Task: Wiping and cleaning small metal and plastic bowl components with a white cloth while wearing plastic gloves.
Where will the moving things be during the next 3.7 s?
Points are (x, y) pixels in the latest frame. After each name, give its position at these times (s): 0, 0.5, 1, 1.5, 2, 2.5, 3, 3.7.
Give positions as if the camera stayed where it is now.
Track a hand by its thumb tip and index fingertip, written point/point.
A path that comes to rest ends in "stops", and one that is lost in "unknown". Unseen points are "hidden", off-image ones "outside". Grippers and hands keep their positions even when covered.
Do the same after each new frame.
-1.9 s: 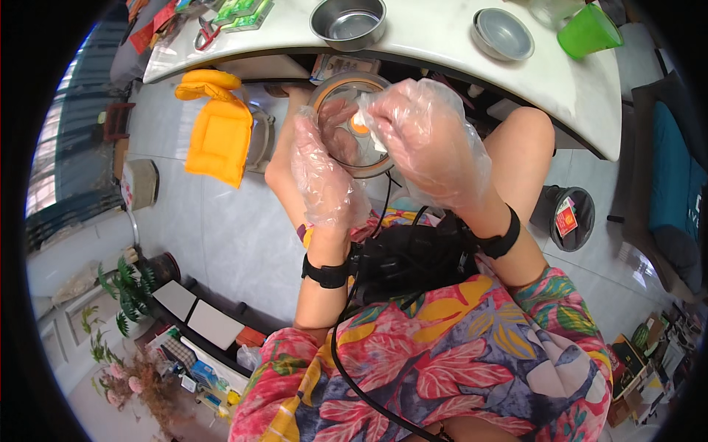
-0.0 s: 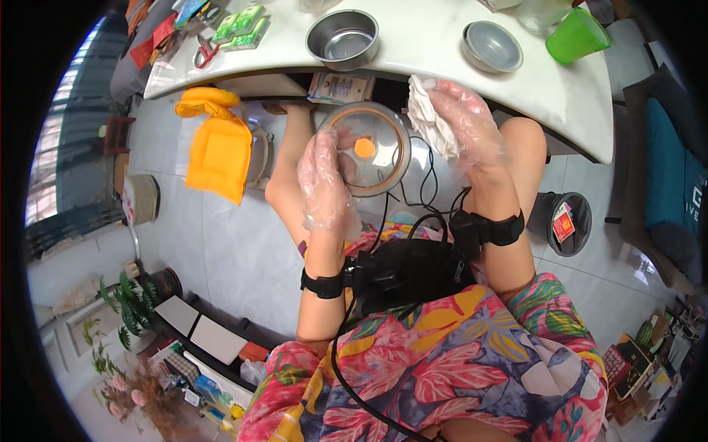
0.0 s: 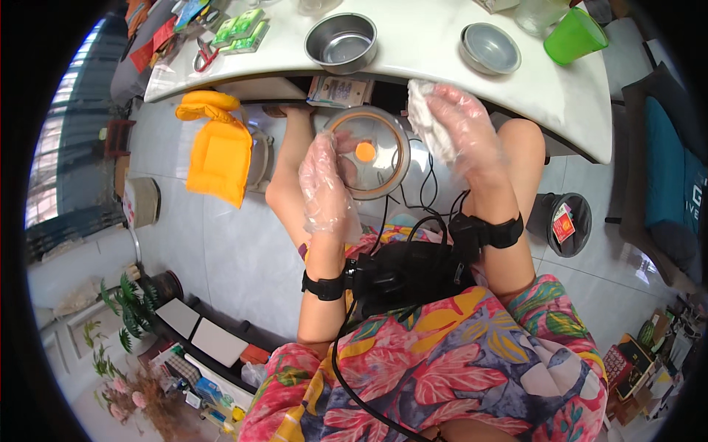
clear lid with orange rim and knob: (364, 152) (370, 150) (380, 167) (422, 47) (431, 31) (440, 34) (451, 12) hidden
white cloth: (428, 122) (359, 184) (454, 179) (511, 54) (494, 21) (480, 31) (470, 20) (449, 1)
left hand: (331, 135)/(348, 133) (319, 145)/(352, 140) (304, 159)/(351, 137) (388, 12)/(402, 20) (416, 2)/outside (420, 10)/(412, 2) (463, 37)/(461, 14) (444, 10)/outside
right hand: (427, 97)/(417, 100) (365, 193)/(362, 185) (452, 163)/(441, 158) (534, 34)/(514, 21) (505, 4)/(497, 2) (492, 10)/(484, 8) (476, 11)/(473, 9) (487, 14)/outside

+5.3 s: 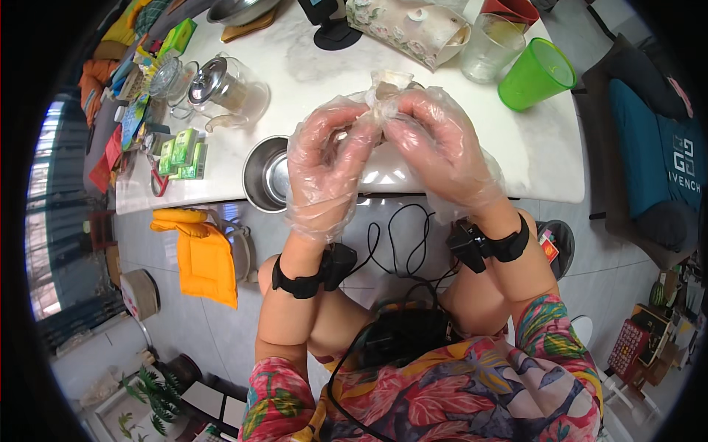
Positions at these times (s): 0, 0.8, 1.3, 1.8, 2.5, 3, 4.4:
white cloth: (384, 102) (368, 97) (378, 102) (386, 133) (389, 125) (471, 114) (441, 97)
left hand: (369, 132)/(366, 117) (291, 113)/(321, 103) (268, 110)/(294, 91) (351, 124)/(363, 110) (354, 128)/(346, 110) (368, 130)/(367, 128) (327, 104)/(339, 97)
right hand: (395, 130)/(394, 122) (423, 103)/(413, 82) (467, 72)/(440, 61) (411, 122)/(409, 88) (403, 128)/(400, 111) (484, 110)/(481, 78) (469, 86)/(459, 64)

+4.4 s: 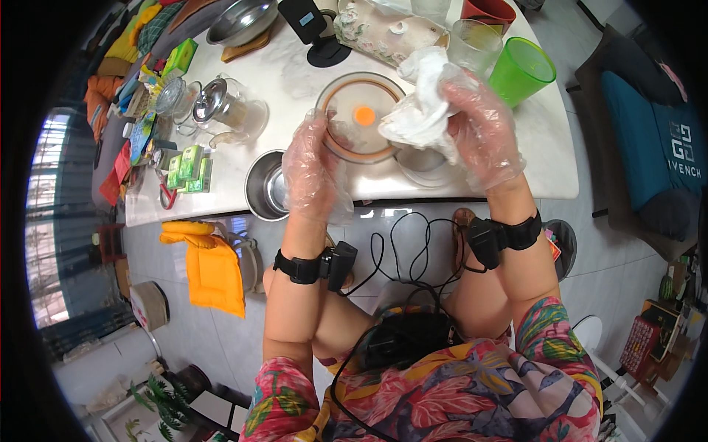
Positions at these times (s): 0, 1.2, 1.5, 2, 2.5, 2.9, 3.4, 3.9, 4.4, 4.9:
clear lid with orange rim and knob: (363, 117) (350, 145) (346, 152) (465, 227) (504, 273) (541, 261) (549, 254) (532, 257) (507, 273) (431, 294)
white cloth: (420, 105) (373, 150) (350, 201) (496, 220) (548, 277) (553, 293) (552, 281) (552, 276) (474, 307) (472, 248)
left hand: (317, 119)/(330, 112) (349, 135)/(363, 134) (303, 134)/(334, 137) (439, 189)/(432, 167) (490, 228)/(482, 208) (519, 217)/(522, 215) (520, 238)/(511, 212) (502, 218)/(494, 200) (453, 229)/(466, 218) (379, 222)/(398, 233)
right hand: (445, 92)/(436, 72) (382, 143)/(376, 130) (371, 202)/(354, 196) (489, 238)/(498, 220) (538, 291)/(550, 283) (548, 298)/(559, 296) (540, 294)/(565, 282) (549, 287)/(558, 281) (474, 314)/(481, 321) (474, 263)/(473, 257)

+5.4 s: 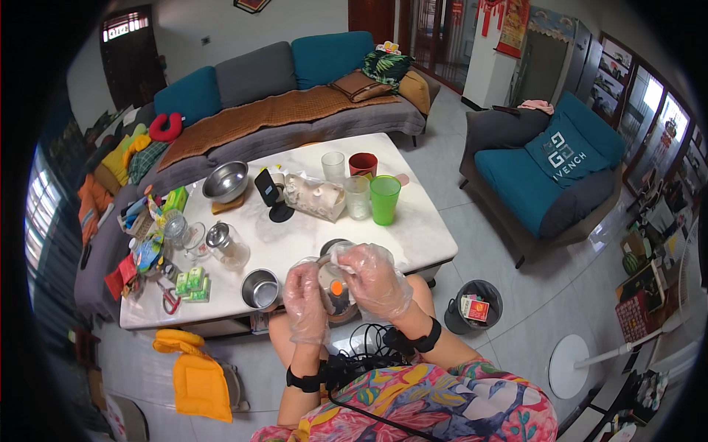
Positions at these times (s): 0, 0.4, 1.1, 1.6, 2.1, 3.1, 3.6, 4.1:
clear lid with orange rim and knob: (336, 288) (329, 275) (331, 274) (326, 267) (317, 282) stops
white cloth: (341, 259) (331, 294) (371, 303) (352, 292) (334, 290) (333, 264) (338, 287) (320, 295)
left hand: (315, 273)/(320, 271) (302, 266)/(306, 262) (291, 264)/(300, 260) (311, 269)/(304, 257) (294, 279)/(318, 261) (290, 271)/(318, 252) stops
right hand: (345, 274)/(342, 263) (339, 304)/(336, 293) (370, 281)/(364, 272) (340, 295)/(343, 273) (342, 306)/(337, 298) (341, 272)/(333, 266) (335, 275)/(330, 270) (334, 301)/(326, 295)

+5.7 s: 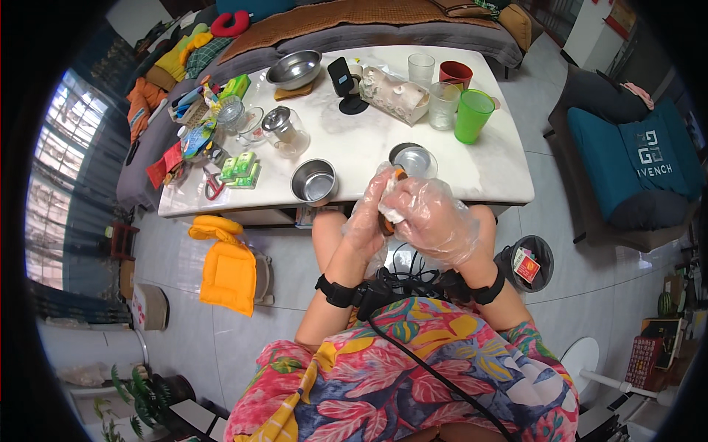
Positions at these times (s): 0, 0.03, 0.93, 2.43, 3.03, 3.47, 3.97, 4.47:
clear lid with orange rim and knob: (392, 199) (391, 199) (375, 192) (358, 173) (372, 190) (360, 170) (357, 175) (361, 177)
white cloth: (391, 203) (388, 205) (399, 217) (404, 247) (407, 230) (374, 201) (408, 217) (461, 228)
left hand: (380, 173)/(398, 172) (378, 174)/(396, 173) (347, 169)/(381, 170) (331, 173)/(345, 173) (338, 193)/(358, 208) (317, 200)/(329, 205) (374, 188)/(373, 192) (408, 180)/(408, 185)
right hand: (402, 218)/(392, 200) (399, 221)/(388, 205) (411, 230)/(403, 221) (395, 239)/(385, 233) (403, 208)/(396, 202) (377, 176)/(374, 177) (406, 202)/(402, 202) (465, 216)/(460, 213)

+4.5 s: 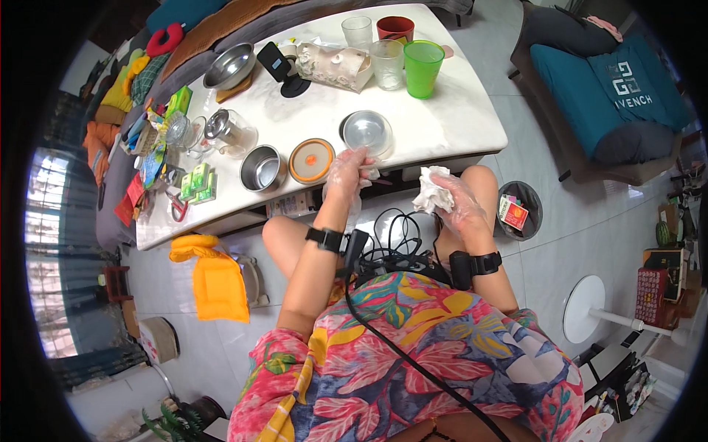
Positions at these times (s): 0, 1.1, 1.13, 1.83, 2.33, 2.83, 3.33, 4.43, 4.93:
white cloth: (433, 190) (430, 195) (430, 196) (410, 198) (436, 196) (431, 200) (436, 176) (385, 142) (368, 148)
translucent plastic lid: (367, 134) (404, 168) (405, 168) (396, 168) (417, 130) stops
small shallow steel bowl: (362, 131) (362, 131) (362, 131) (362, 131) (362, 131) (357, 129) (382, 122) (377, 134) (378, 139)
left hand: (366, 150)/(368, 155) (374, 164)/(382, 170) (378, 167)/(385, 170) (388, 187)/(390, 171) (405, 136)/(408, 137) (365, 138)/(373, 155) (369, 140)/(382, 159) (361, 140)/(352, 118) (348, 143)/(349, 125)
right hand: (435, 176)/(429, 173) (429, 182)/(423, 173) (428, 182)/(422, 172) (413, 189)/(409, 182) (441, 199)/(438, 192) (433, 201)/(430, 196) (441, 156)/(437, 147) (394, 151)/(389, 130) (369, 172)/(362, 165)

